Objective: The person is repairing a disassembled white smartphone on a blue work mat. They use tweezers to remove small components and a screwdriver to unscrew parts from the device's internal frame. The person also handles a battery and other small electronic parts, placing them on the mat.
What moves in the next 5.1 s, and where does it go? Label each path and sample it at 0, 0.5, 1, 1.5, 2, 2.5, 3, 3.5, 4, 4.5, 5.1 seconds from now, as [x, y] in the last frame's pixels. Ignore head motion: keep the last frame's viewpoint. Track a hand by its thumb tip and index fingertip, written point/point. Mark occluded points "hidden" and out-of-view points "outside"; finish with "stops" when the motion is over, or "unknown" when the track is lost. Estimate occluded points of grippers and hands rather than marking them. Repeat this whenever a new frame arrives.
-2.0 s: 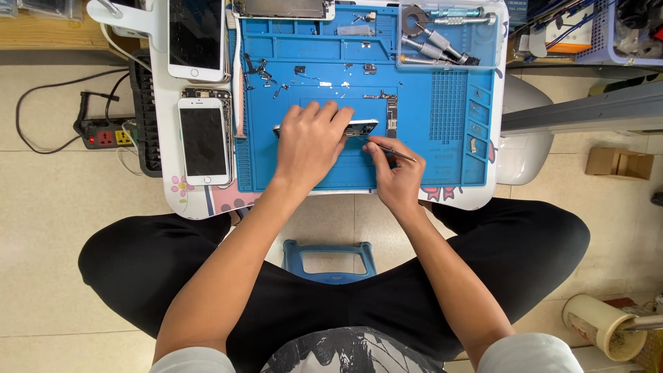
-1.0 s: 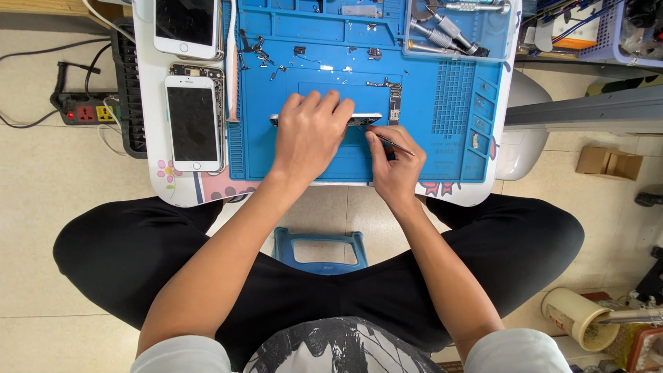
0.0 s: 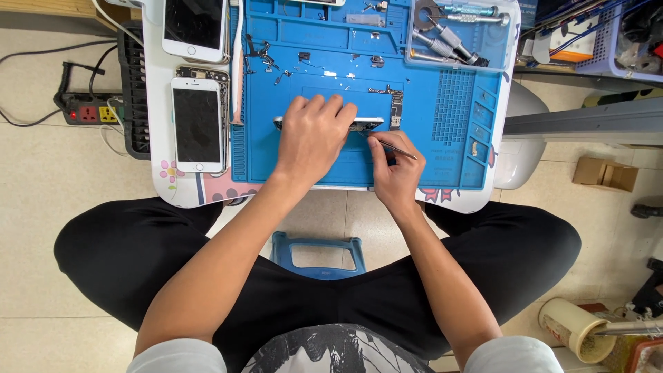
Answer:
curved metal tweezers: [394, 148] [431, 154] [490, 146] [465, 142] [441, 133] stops
silver precision screwdriver: [452, 39] [452, 39] [452, 39] [452, 39] [452, 39] [460, 31] [414, 127] [389, 124] [383, 123] stops
left hand: [344, 120]/[349, 114] [342, 119]/[348, 115] [343, 126]/[350, 114] [343, 128]/[350, 112] [341, 119]/[347, 114] [335, 109]/[345, 115] [341, 128]/[349, 113] stops
right hand: [374, 134]/[368, 135] [410, 137]/[400, 137] [478, 140]/[483, 117] [448, 157]/[462, 130] [479, 57]/[477, 46] [460, 37]/[471, 28] [409, 120]/[407, 124] [385, 119]/[383, 119] [378, 120]/[379, 118] [373, 120]/[375, 121] [371, 121]/[372, 121]

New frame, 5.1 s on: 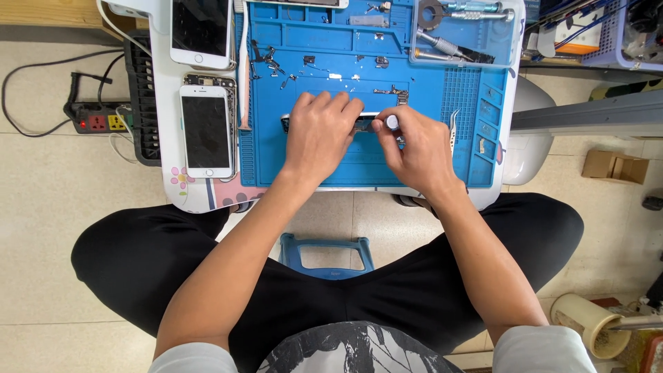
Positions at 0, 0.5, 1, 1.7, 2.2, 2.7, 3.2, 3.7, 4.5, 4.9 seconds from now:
silver precision screwdriver: [386, 123] [386, 123] [386, 123] [385, 123] [385, 124] [377, 121] [361, 121] [362, 123] [363, 125] hidden
left hand: [349, 125]/[356, 112] [348, 125]/[356, 111] [347, 125]/[356, 112] [348, 125]/[356, 112] [348, 123]/[356, 112] [347, 119]/[353, 111] [352, 120]/[347, 104] [350, 119]/[346, 101] [350, 123]/[344, 105] [350, 125]/[338, 97]
right hand: [379, 120]/[380, 120] [379, 121]/[379, 121] [379, 120]/[378, 120] [378, 121]/[378, 121] [377, 122]/[377, 121] [369, 118]/[369, 112] [367, 100]/[364, 98] [368, 97]/[366, 97] stops

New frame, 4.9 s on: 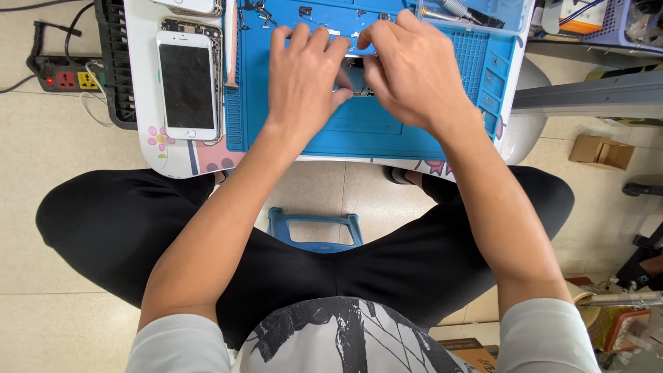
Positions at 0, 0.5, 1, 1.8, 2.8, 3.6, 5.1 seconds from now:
silver precision screwdriver: hidden hidden hidden [369, 83] [384, 75] [410, 81] [387, 78]
left hand: [350, 90]/[339, 55] [352, 89]/[341, 57] [351, 89]/[344, 57] [347, 80]/[342, 56] [341, 84]/[348, 51] [349, 83]/[348, 54] [348, 72]/[346, 58]
right hand: [375, 56]/[374, 50] [377, 56]/[375, 51] [379, 54]/[372, 51] [376, 53]/[367, 47] [379, 59]/[378, 49] [420, 65]/[413, 75] [385, 71]/[390, 72]

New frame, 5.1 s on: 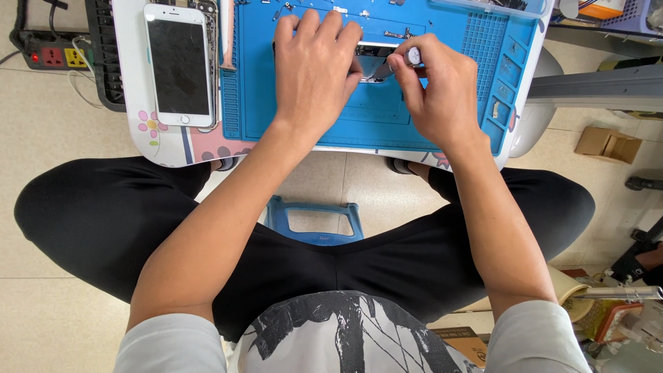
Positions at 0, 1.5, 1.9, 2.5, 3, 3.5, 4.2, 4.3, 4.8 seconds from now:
silver precision screwdriver: [396, 64] [375, 73] [376, 72] [376, 69] hidden hidden [373, 64] stops
left hand: [352, 56]/[351, 40] [351, 61]/[348, 36] [349, 57]/[346, 39] [358, 67]/[348, 38] [360, 69]/[346, 37] [361, 71]/[346, 37] [358, 64]/[346, 35] stops
right hand: [394, 56]/[399, 57] [391, 45]/[376, 33] [384, 59]/[372, 44] [394, 49]/[386, 33] [394, 46]/[378, 29] [388, 38]/[372, 28] [370, 25]/[376, 27] stops

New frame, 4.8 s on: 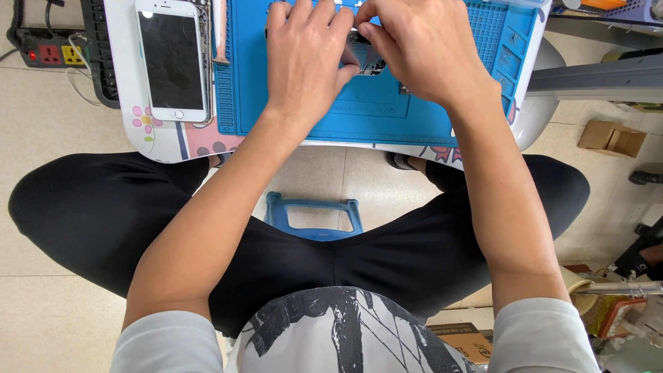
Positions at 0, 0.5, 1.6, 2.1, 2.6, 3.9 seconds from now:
silver precision screwdriver: [372, 57] [374, 58] [430, 57] [404, 65] [395, 51] [379, 53]
left hand: [355, 59]/[342, 28] [352, 55]/[342, 31] [344, 50]/[343, 33] [355, 57]/[343, 33] [361, 60]/[345, 24] [353, 55]/[339, 33]
right hand: [368, 17]/[370, 15] [378, 29]/[368, 25] [437, 39]/[440, 46] [406, 57]/[409, 59] [395, 39]/[400, 44] [382, 53]/[382, 44]

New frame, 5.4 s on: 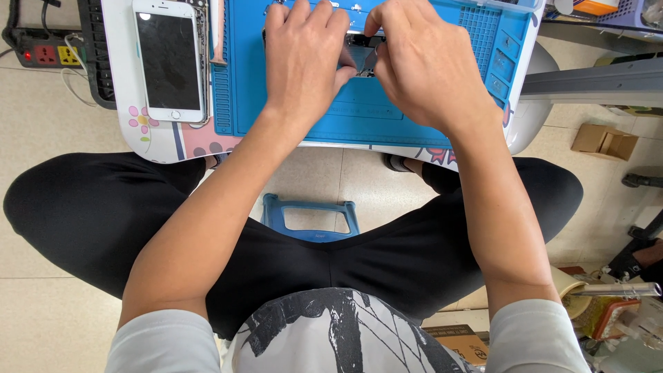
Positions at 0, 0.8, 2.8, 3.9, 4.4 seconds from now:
silver precision screwdriver: [371, 60] [371, 57] [371, 57] [378, 86] [360, 85]
left hand: [352, 59]/[336, 35] [348, 61]/[336, 33] [342, 57]/[339, 26] [335, 56]/[350, 13] [320, 37]/[342, 30]
right hand: [393, 50]/[382, 32] [380, 34]/[375, 24] [374, 24]/[362, 16] [366, 80]/[361, 68] [372, 82]/[360, 80]

